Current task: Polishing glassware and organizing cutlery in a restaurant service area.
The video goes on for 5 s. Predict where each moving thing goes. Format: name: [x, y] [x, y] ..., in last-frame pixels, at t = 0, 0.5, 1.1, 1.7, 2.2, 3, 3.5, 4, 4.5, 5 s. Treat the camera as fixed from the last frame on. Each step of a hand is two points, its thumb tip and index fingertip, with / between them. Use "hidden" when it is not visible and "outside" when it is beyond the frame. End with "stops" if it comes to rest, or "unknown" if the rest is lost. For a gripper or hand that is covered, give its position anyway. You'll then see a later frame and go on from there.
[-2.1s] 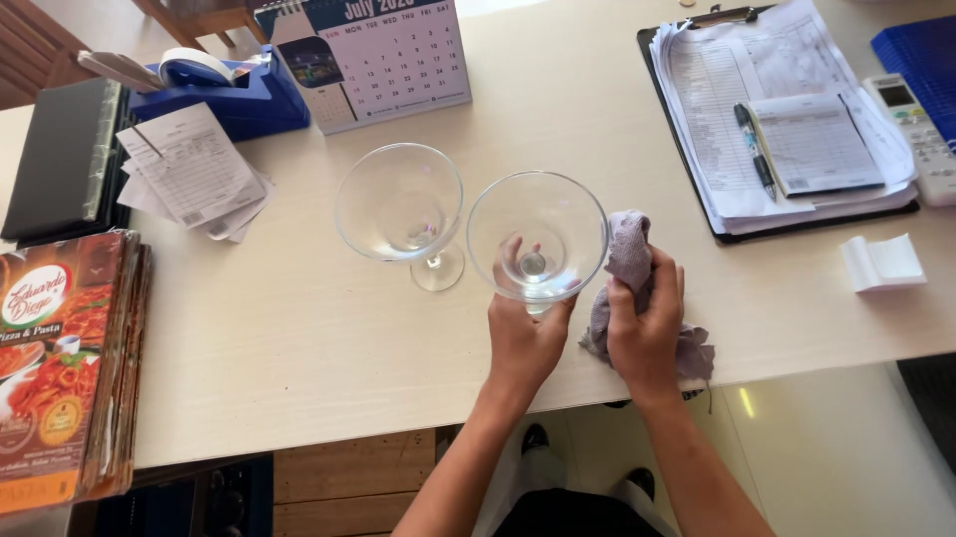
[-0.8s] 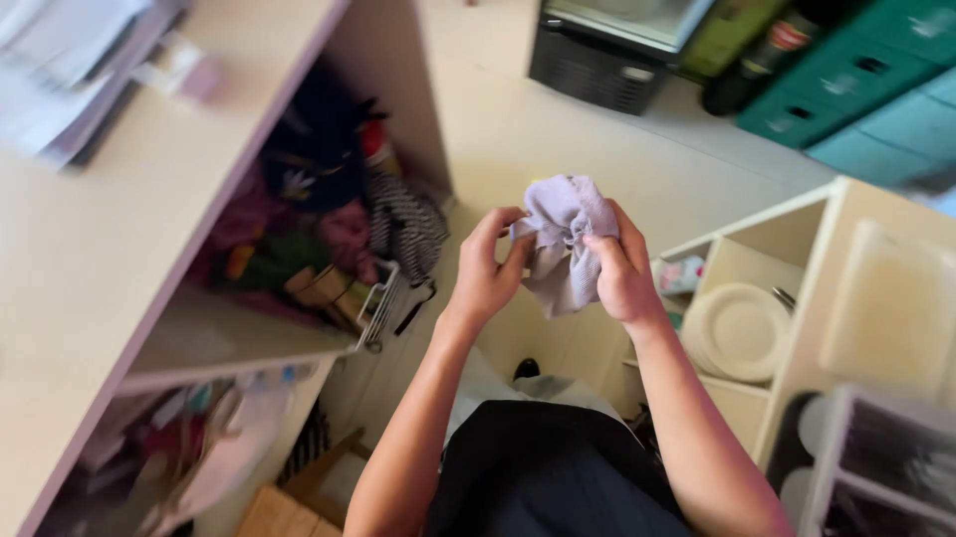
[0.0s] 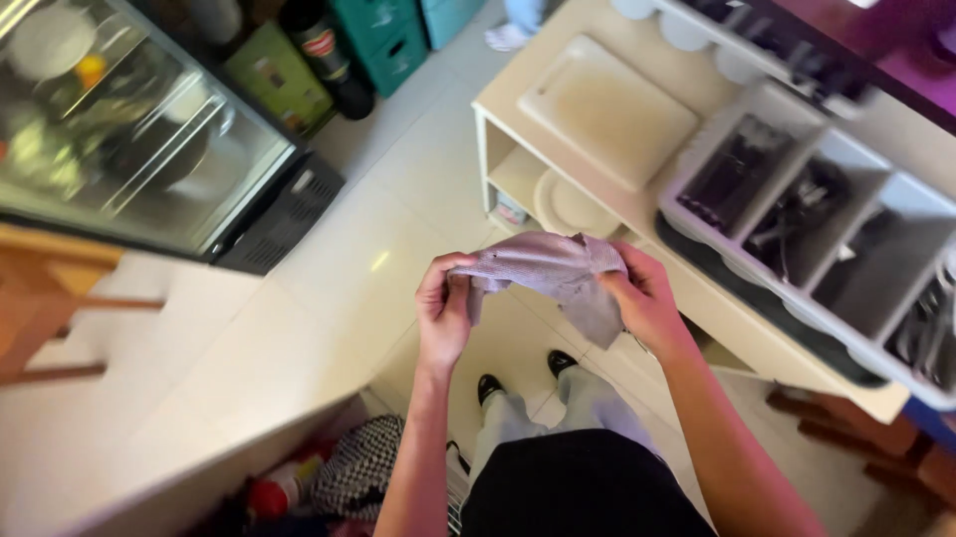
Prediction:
grey cleaning cloth: [550, 273] [747, 303] [790, 269] [770, 199] [816, 163] [827, 215] outside outside outside outside
left hand: [464, 273]/[475, 263] [674, 268]/[675, 250] [805, 236]/[797, 240] [784, 175]/[793, 169] [827, 153]/[823, 142] [777, 164]/[802, 146] outside outside outside outside
right hand: [603, 274]/[591, 252] [778, 330]/[781, 314] [809, 286]/[827, 255] [760, 229]/[790, 181] [815, 168]/[838, 169] [875, 239]/[910, 248] outside outside outside outside

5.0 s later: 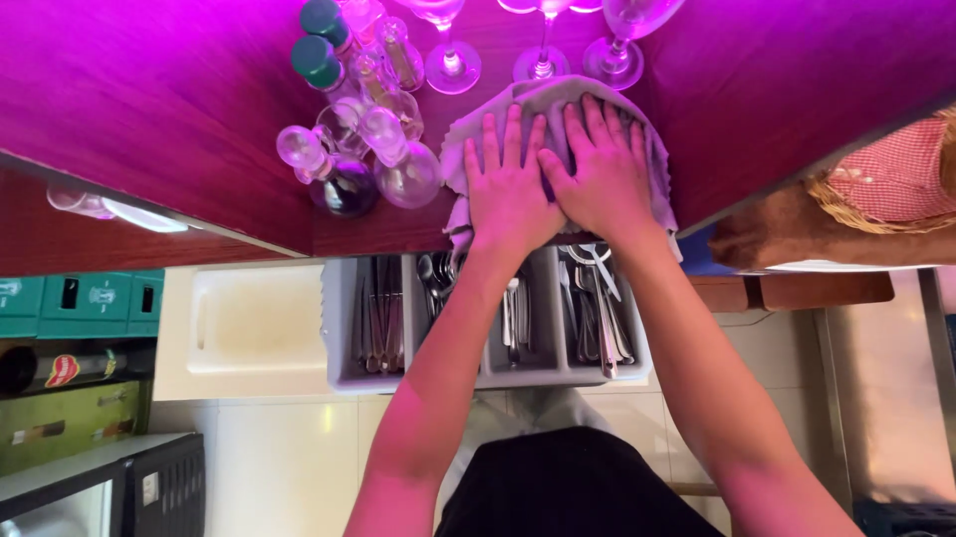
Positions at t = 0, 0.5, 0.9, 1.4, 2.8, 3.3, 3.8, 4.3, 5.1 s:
grey cleaning cloth: [553, 142] [572, 186] [582, 197] [573, 141] [583, 177] [572, 199] [393, 238] [427, 243] [384, 235]
left hand: [557, 180]/[535, 112] [580, 233]/[550, 161] [573, 245]/[564, 179] [594, 188]/[599, 124] [434, 240]/[436, 228] [421, 257]/[423, 247] [281, 279]/[272, 264] [316, 272]/[298, 240] [334, 279]/[291, 245]
right hand: [544, 157]/[570, 101] [572, 213]/[599, 155] [578, 223]/[611, 174] [598, 140]/[615, 105] [545, 194]/[546, 168] [513, 217]/[522, 180] [341, 266]/[338, 246] [371, 270]/[367, 239] [358, 284]/[339, 248]

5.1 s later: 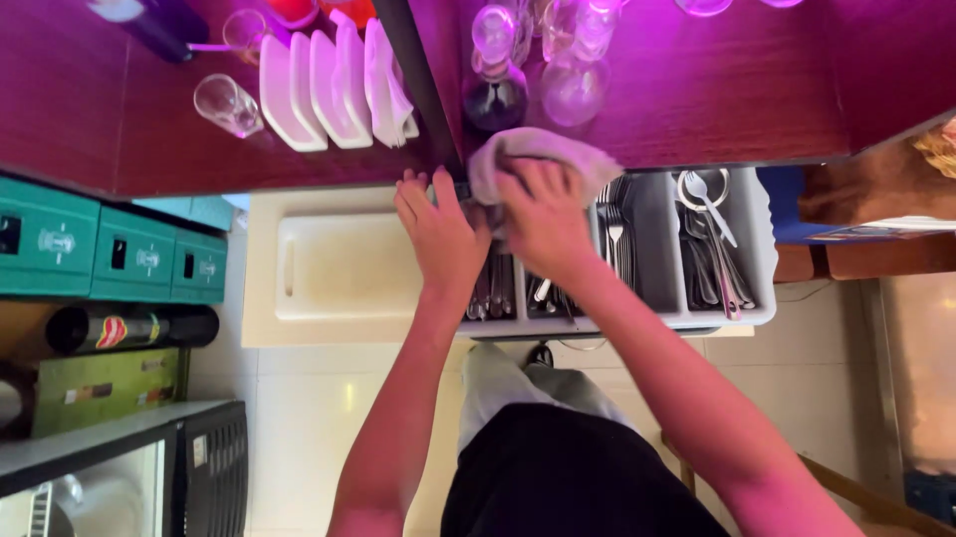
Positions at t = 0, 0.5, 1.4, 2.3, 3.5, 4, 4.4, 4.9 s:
grey cleaning cloth: [538, 161] [562, 174] [526, 227] [521, 234] stops
clear glass cruet: [574, 87] [574, 87] [574, 87] [690, 75] [808, 28] stops
left hand: [475, 210]/[442, 170] [490, 209]/[447, 174] [479, 225]/[485, 214] [654, 120]/[659, 80] [767, 89]/[754, 36] [546, 139]/[542, 115] [504, 168]/[496, 120] [503, 171]/[499, 130]
right hand: [508, 213]/[497, 171] [527, 226]/[517, 191] [533, 252]/[537, 224] [657, 103]/[728, 26] [788, 89]/[832, 50] [580, 121]/[598, 101] [500, 138]/[527, 55] [496, 136]/[529, 70]

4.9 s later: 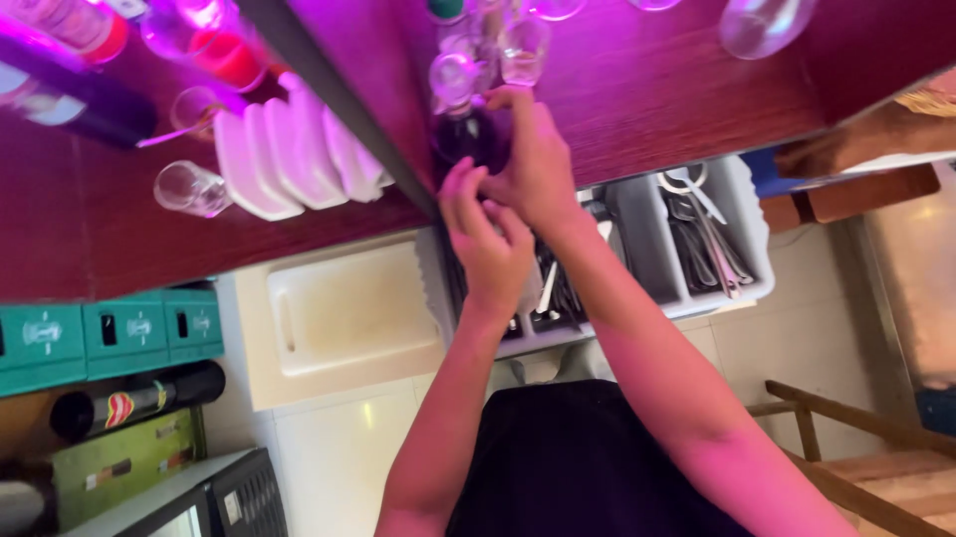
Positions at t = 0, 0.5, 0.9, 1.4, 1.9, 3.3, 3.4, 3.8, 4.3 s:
grey cleaning cloth: [526, 291] [526, 291] [526, 291] [526, 291] [526, 291] [516, 238] [550, 240] [707, 208] [571, 128]
glass cruet with dark liquid: [469, 134] [611, 113] [676, 47] [685, 29] stops
left hand: [489, 205]/[478, 168] [596, 133]/[562, 86] [689, 79]/[640, 18] [716, 50]/[660, 8] [713, 64]/outside [544, 269]/[535, 256] [566, 265]/[550, 250] [643, 193]/[639, 187] [496, 196]/[491, 190]
right hand: [475, 169]/[498, 101] [591, 136]/[640, 81] [702, 78]/[730, 0] [748, 37]/[778, 12] [732, 51]/[743, 44] [538, 289]/[539, 257] [567, 273]/[567, 259] [742, 158]/[767, 153] [563, 176]/[567, 127]

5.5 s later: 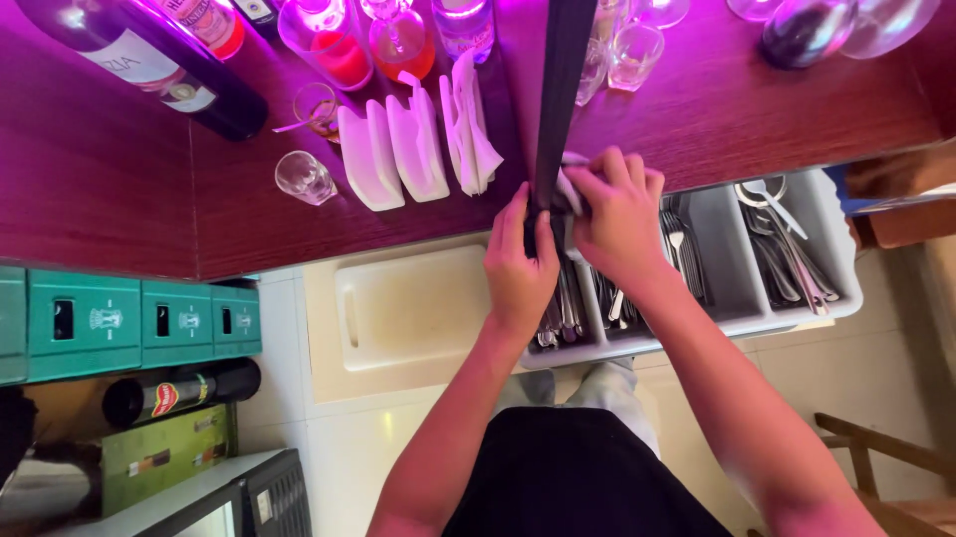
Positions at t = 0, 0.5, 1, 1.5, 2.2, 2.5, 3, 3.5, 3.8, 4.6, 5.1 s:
grey cleaning cloth: [572, 179] [641, 203] [619, 199] [584, 175] [753, 218] [720, 225] [564, 309] [496, 326] [518, 265] [476, 208] [469, 213]
empty white napkin holder: [369, 155] [369, 155] [369, 155] [369, 155] [369, 155] [369, 155] [369, 155] [369, 155] [369, 155] [386, 133] [400, 138]
white napkin holder with few napkins: [417, 143] [417, 143] [417, 143] [417, 143] [417, 143] [417, 143] [417, 143] [417, 143] [417, 143] [417, 143] [437, 129]
white napkin holder full of napkins: [469, 128] [469, 128] [469, 128] [469, 128] [469, 128] [469, 128] [469, 128] [469, 128] [469, 128] [472, 104] [477, 113]
left hand: [542, 215]/[525, 185] [546, 217]/[528, 188] [559, 228]/[527, 188] [553, 223]/[525, 195] [661, 243]/[659, 232] [728, 269]/[695, 240] [531, 308]/[524, 317] [467, 336]/[464, 331] [436, 302]/[423, 289] [432, 189]/[380, 147] [423, 187]/[412, 173]
right hand: [578, 209]/[565, 171] [662, 218]/[662, 169] [636, 228]/[629, 182] [590, 214]/[584, 168] [768, 210]/[757, 198] [738, 240]/[699, 245] [627, 280]/[622, 290] [505, 321]/[504, 299] [543, 263]/[535, 228] [489, 210]/[509, 147] [485, 215]/[513, 161]

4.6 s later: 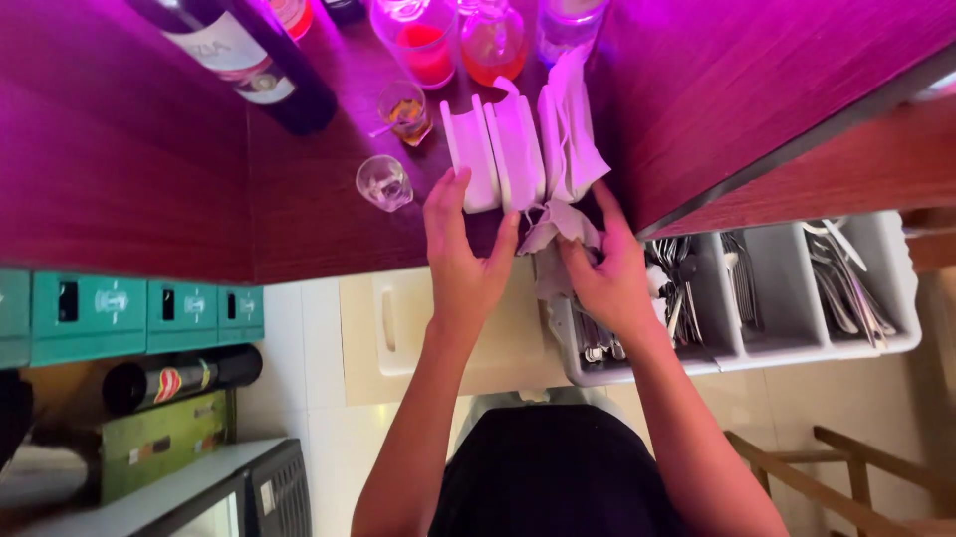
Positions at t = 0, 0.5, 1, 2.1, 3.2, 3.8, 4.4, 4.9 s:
grey cleaning cloth: [559, 239] [552, 243] [552, 236] [547, 227] [544, 241] [468, 225] [430, 215] [487, 254]
empty white napkin holder: [471, 154] [481, 158] [490, 146] [502, 132] stops
white napkin holder with few napkins: [517, 149] [526, 153] [532, 141] [545, 122] stops
white napkin holder full of napkins: [571, 131] [571, 139] [576, 125] [590, 104] [586, 113] stops
empty shot glass: [384, 183] [384, 183] [384, 183] [384, 183] [384, 183] [384, 183] [340, 165] [356, 145]
left hand: [512, 215]/[464, 169] [499, 211]/[491, 197] [521, 209]/[495, 187] [528, 184]/[506, 152] [507, 243]/[496, 211] [429, 213]/[313, 172] [376, 176]/[311, 129] [380, 160]/[345, 124]
right hand: [564, 238]/[594, 175] [558, 242]/[594, 189] [556, 236]/[577, 195] [560, 215]/[585, 173] [573, 272]/[572, 233] [475, 273]/[466, 218] [444, 265]/[435, 203] [397, 198]/[419, 139]

